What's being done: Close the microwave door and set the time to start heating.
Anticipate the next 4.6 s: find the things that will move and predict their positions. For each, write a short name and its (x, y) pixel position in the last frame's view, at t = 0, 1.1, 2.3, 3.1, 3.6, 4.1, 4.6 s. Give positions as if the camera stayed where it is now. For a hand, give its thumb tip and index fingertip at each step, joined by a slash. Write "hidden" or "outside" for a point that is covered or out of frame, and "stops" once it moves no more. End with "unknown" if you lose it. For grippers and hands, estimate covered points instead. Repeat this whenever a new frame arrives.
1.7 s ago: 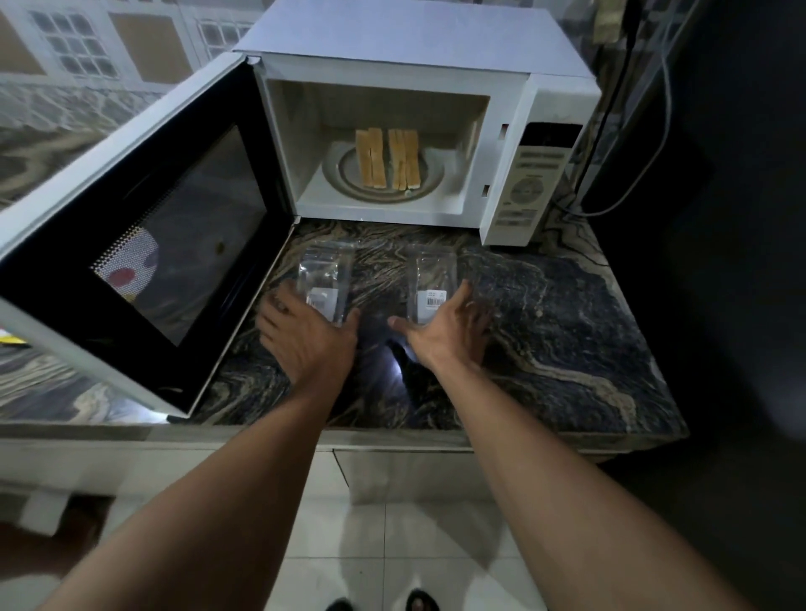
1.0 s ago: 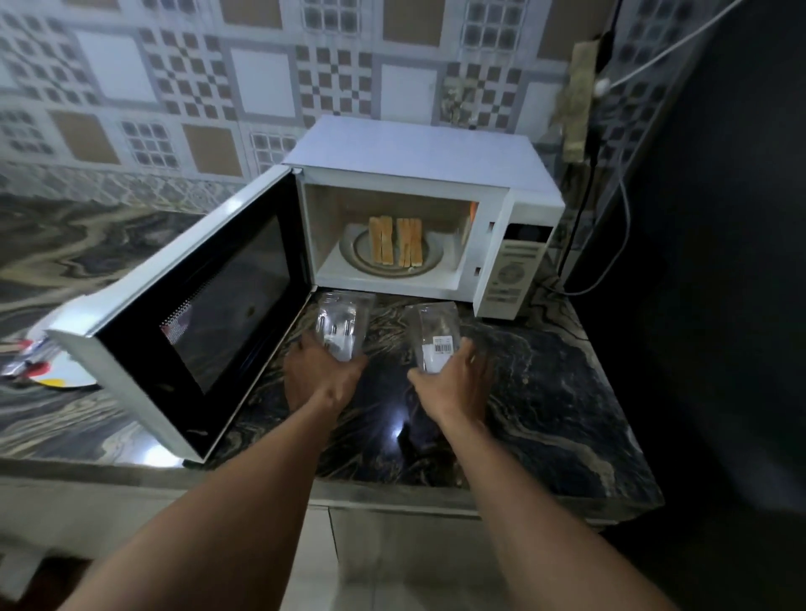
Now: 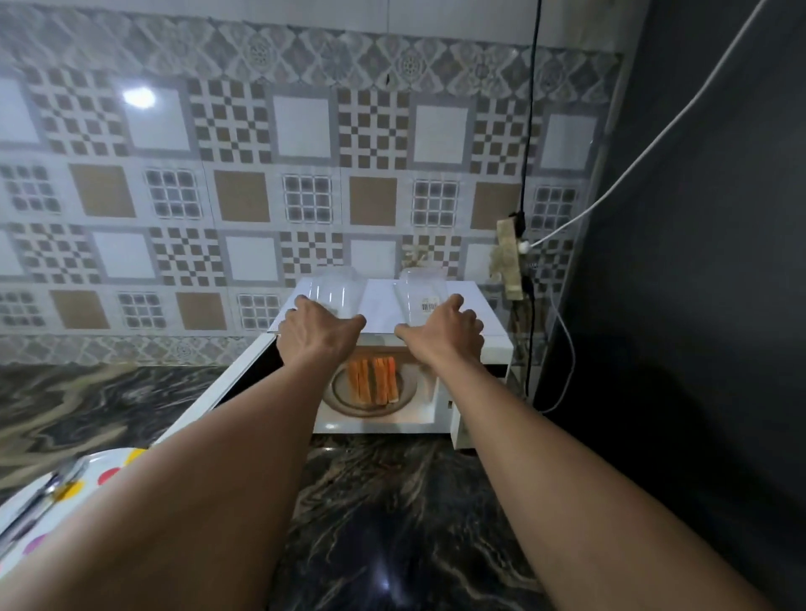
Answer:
clear plastic bread container: (335, 295) (354, 287) (350, 295) stops
microwave door: (227, 397) (227, 397) (206, 483) (257, 490) (330, 430) (350, 396) (357, 391)
left hand: (359, 319)/(315, 314) (376, 294)/(331, 293) (209, 384)/(225, 370) (255, 389)/(260, 377) (354, 375)/(361, 359) (397, 355)/(365, 323) (399, 342)/(367, 319)
right hand: (397, 327)/(454, 304) (384, 305)/(431, 288) (203, 405)/(266, 365) (221, 467)/(257, 443) (376, 419)/(385, 379) (435, 369)/(434, 328) (432, 347)/(435, 318)

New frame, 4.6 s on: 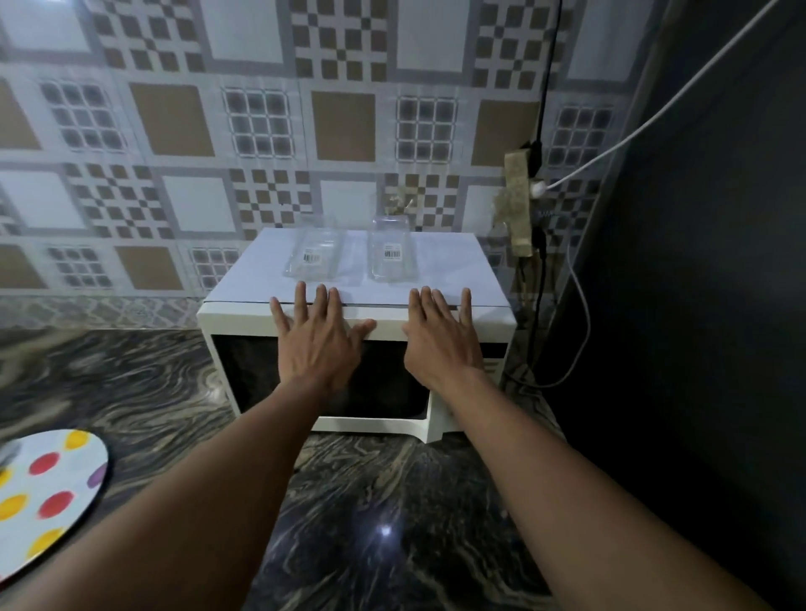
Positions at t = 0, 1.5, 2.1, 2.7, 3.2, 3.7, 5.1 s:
left hand: (368, 316)/(330, 285) (416, 480)/(396, 444) (418, 480)/(396, 444) (419, 481)/(396, 444) (417, 498)/(397, 460) stops
right hand: (410, 322)/(417, 284) (476, 390)/(505, 366) (472, 398)/(491, 382) (467, 409)/(485, 394) (460, 493)/(475, 463) (462, 504)/(475, 468) (463, 502)/(474, 464)

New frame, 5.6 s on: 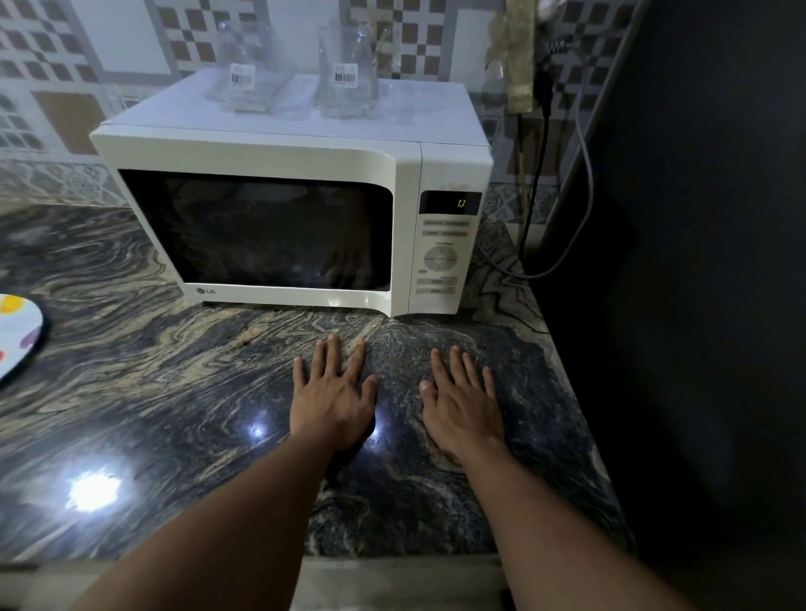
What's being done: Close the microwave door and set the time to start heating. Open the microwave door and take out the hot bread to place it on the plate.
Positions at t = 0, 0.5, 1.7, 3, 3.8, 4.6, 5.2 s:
microwave door: (262, 229) (262, 229) (262, 229) (260, 231) (258, 239) (235, 286) (145, 332)
left hand: (373, 371)/(358, 334) (382, 365)/(362, 331) (394, 354)/(375, 325) (393, 238)/(376, 259) (341, 154)/(332, 142) (279, 197)/(265, 191) (48, 289)/(38, 264)
right hand: (428, 376)/(439, 343) (427, 361)/(447, 335) (467, 252)/(496, 200) (458, 163)/(448, 130) (471, 178)/(446, 131) (360, 169)/(357, 167) (74, 213)/(49, 198)

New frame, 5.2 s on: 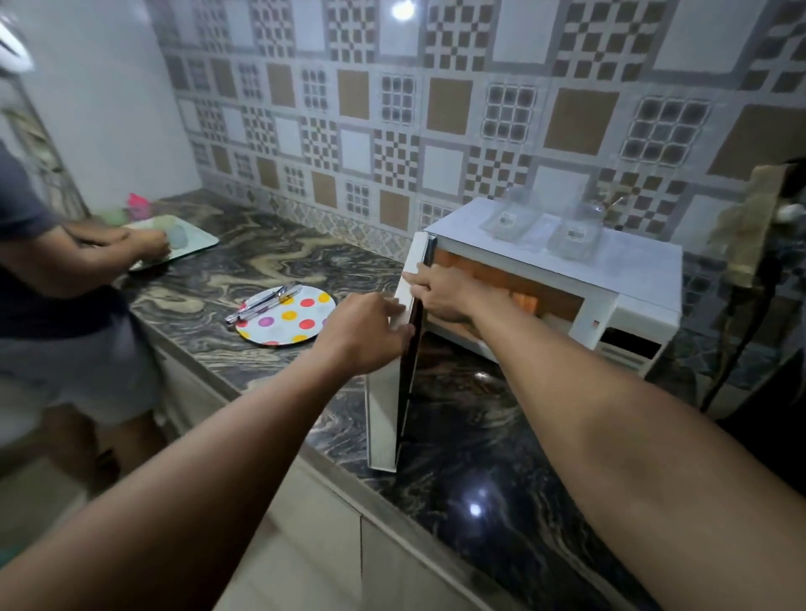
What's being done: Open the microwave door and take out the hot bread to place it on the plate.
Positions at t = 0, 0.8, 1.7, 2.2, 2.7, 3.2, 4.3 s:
microwave door: (403, 346) (365, 326) (357, 317) (349, 310) stops
left hand: (410, 322)/(401, 306) (311, 317)/(301, 306) (288, 302)/(283, 280) (206, 265)/(208, 253) (206, 243)/(214, 233) (225, 255)/(233, 250) (266, 294)/(270, 292)
right hand: (416, 285)/(404, 272) (351, 289)/(362, 263) (324, 276)/(346, 255) (282, 249)/(310, 234) (255, 226)/(288, 214) (261, 240)/(288, 227) (315, 318)/(334, 321)

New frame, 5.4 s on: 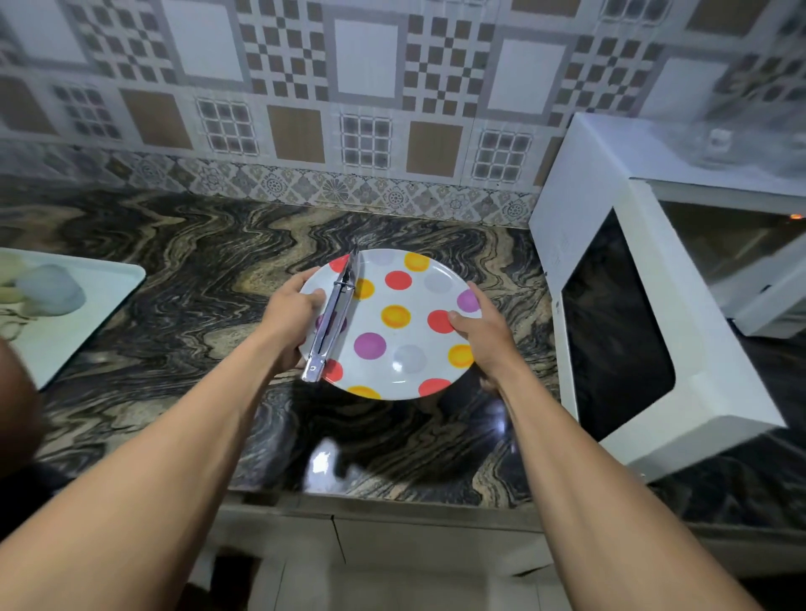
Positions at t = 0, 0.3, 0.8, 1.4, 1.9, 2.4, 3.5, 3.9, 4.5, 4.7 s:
polka-dot plate: (392, 324) (391, 325) (402, 340) (429, 454) outside outside outside outside outside outside
metal tongs: (332, 315) (327, 314) (327, 328) (311, 426) outside outside outside outside (774, 427) (730, 408)
left hand: (318, 298)/(328, 275) (315, 297)/(324, 272) (334, 330)/(333, 276) (326, 435)/(327, 342) outside/(367, 477) outside outside outside (736, 421)/(752, 380) (705, 408)/(704, 363)
right hand: (448, 318)/(464, 285) (450, 318)/(468, 281) (440, 342)/(463, 294) (461, 425)/(462, 338) (557, 568)/(556, 464) outside outside outside outside outside

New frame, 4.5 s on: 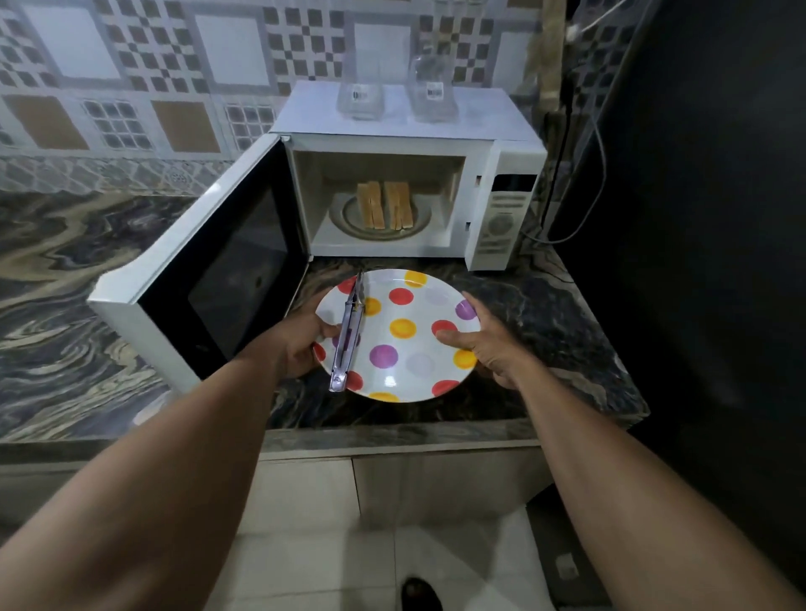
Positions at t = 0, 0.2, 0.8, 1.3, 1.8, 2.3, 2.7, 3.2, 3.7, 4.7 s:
metal tongs: (349, 333) (350, 326) (356, 333) (357, 337) (355, 336) (357, 330) (388, 287) (401, 253) (410, 231) (417, 233)
left hand: (346, 335)/(356, 298) (348, 330)/(353, 292) (351, 331)/(351, 313) (357, 327)/(346, 318) (339, 312)/(337, 310) (374, 331)/(349, 319) (403, 300)/(390, 288) (409, 235)/(410, 238) (416, 215)/(416, 213) (339, 324)/(327, 304)
right hand: (438, 336)/(452, 302) (433, 328)/(443, 297) (428, 332)/(435, 302) (424, 333)/(444, 309) (423, 330)/(446, 308) (425, 309)/(442, 305) (388, 319)/(384, 327) (397, 301)/(395, 302) (407, 268)/(404, 267) (414, 242)/(428, 250)

